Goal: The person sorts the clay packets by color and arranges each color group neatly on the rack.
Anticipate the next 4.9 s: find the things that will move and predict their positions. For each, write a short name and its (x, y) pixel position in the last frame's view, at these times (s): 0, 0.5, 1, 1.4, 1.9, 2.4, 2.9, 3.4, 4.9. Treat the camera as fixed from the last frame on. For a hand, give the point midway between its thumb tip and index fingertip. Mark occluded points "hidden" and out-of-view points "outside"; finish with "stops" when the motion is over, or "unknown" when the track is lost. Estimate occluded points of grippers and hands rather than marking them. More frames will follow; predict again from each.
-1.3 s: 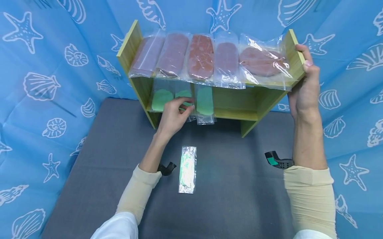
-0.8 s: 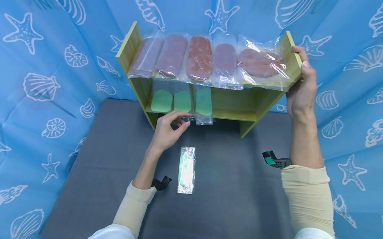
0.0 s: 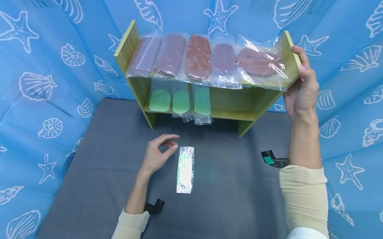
green clay packet in clear bag: (185, 170) (185, 170) (185, 170) (185, 170) (185, 170) (185, 170) (187, 170) (188, 170) (192, 161)
left hand: (181, 142) (180, 152) (180, 163) (181, 169) (181, 170) (186, 170) (188, 170) (190, 171) (193, 168)

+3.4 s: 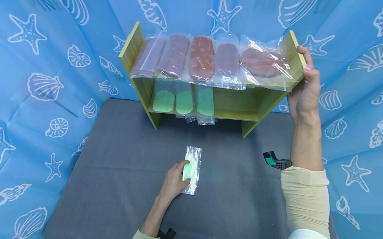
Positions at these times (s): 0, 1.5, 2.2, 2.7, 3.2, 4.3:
green clay packet in clear bag: (191, 170) (195, 161) (200, 160) (205, 154) (212, 143) (220, 116)
left hand: (193, 171) (196, 169) (200, 169) (205, 164) (213, 155) (222, 124)

